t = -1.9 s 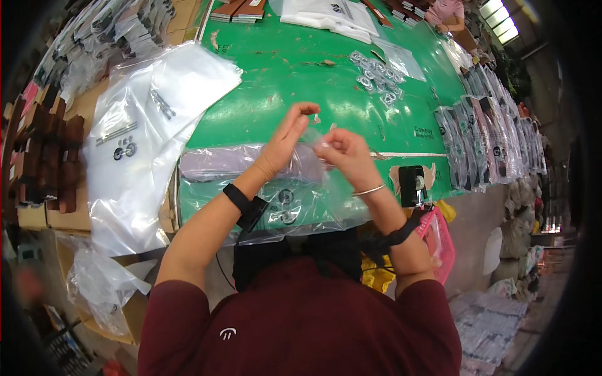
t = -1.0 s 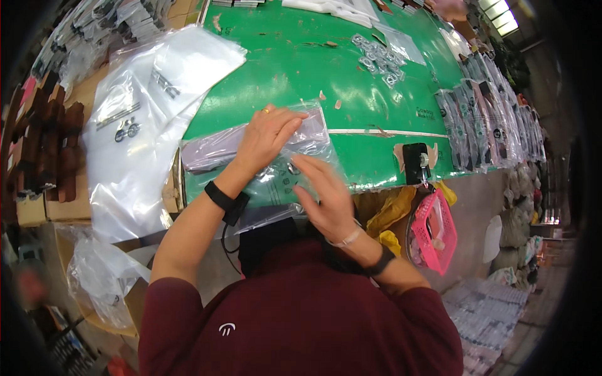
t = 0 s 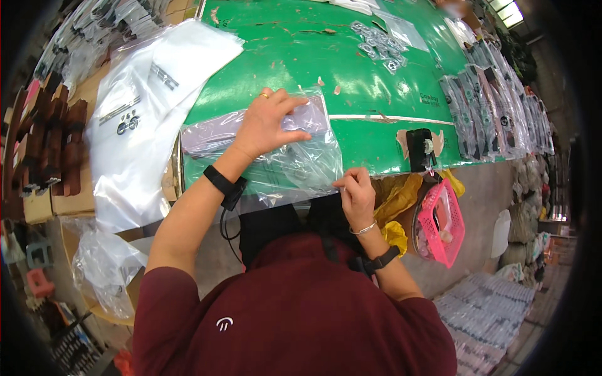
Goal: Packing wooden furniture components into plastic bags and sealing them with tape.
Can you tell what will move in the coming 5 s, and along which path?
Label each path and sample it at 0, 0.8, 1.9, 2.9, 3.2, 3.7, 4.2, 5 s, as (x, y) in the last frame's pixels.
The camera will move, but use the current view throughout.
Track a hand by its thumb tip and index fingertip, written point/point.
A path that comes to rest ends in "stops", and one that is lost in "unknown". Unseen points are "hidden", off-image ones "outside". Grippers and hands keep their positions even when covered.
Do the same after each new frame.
left hand: (304, 135)/(304, 102) (285, 134)/(314, 108) (289, 133)/(319, 109) (288, 131)/(314, 93) (259, 179)/(250, 123) (190, 176)/(193, 172) (268, 125)/(253, 89) (288, 102)/(285, 106)
right hand: (344, 186)/(341, 184) (345, 166)/(331, 146) (355, 177)/(343, 159) (323, 121)/(314, 107) (323, 117)/(313, 107) (320, 116)/(310, 104) (322, 121)/(313, 108) (313, 112)/(316, 107)

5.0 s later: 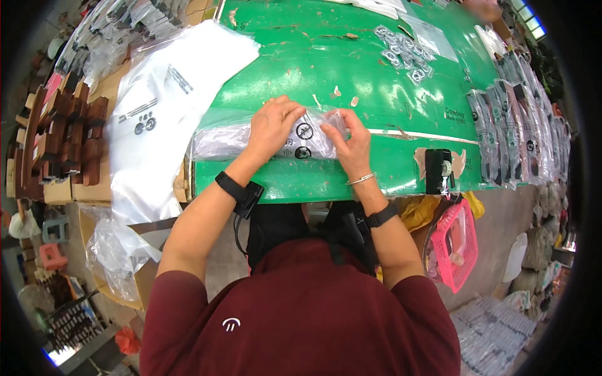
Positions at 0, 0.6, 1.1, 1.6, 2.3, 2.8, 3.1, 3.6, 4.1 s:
wooden slats in a clear plastic bag: (267, 140) (266, 139) (272, 134) (307, 141) (311, 145) (312, 144) (316, 147) (373, 169) (382, 166)
left hand: (303, 111)/(300, 114) (302, 108)/(293, 114) (306, 109)/(301, 110) (340, 135)/(336, 132) (332, 136)/(355, 125) (339, 155)/(358, 139) (331, 157)/(351, 140) (388, 176)/(408, 163) (398, 175)/(418, 163)
right hand: (327, 124)/(331, 118) (325, 105)/(331, 109) (331, 106)/(336, 111) (367, 132)/(369, 132) (371, 131)/(376, 105) (370, 127)/(372, 104) (384, 135)/(386, 116) (424, 177)/(442, 172) (437, 183)/(447, 178)

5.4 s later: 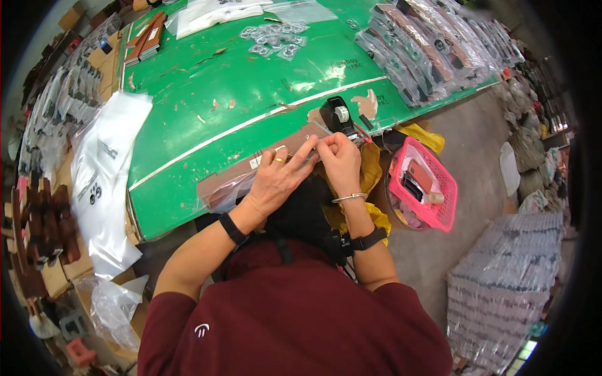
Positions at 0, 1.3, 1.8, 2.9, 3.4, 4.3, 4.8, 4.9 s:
wooden slats in a clear plastic bag: (262, 169) (260, 144) (253, 148) (239, 133) (249, 137) (258, 136) stops
left hand: (296, 168)/(315, 154) (287, 142)/(284, 119) (228, 200)/(180, 160) (204, 164)/(206, 165) (220, 185)/(207, 167) (223, 187)/(216, 171) stops
right hand: (317, 142)/(322, 147) (306, 132)/(324, 96) (295, 144)/(279, 104) (291, 116)/(278, 88) (345, 132)/(353, 110) (369, 148)/(374, 136) (356, 151)/(360, 153) (331, 157)/(333, 158)

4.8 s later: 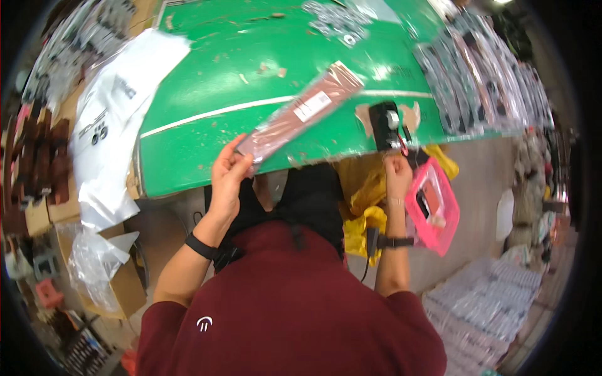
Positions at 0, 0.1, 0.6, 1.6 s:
left hand: (250, 155)/(243, 135) (251, 157)/(244, 137) (260, 157)/(244, 129) (258, 158)/(259, 136)
right hand: (382, 155)/(384, 157) (360, 155)/(362, 156) (256, 144)/(262, 145) (281, 162)/(290, 152)

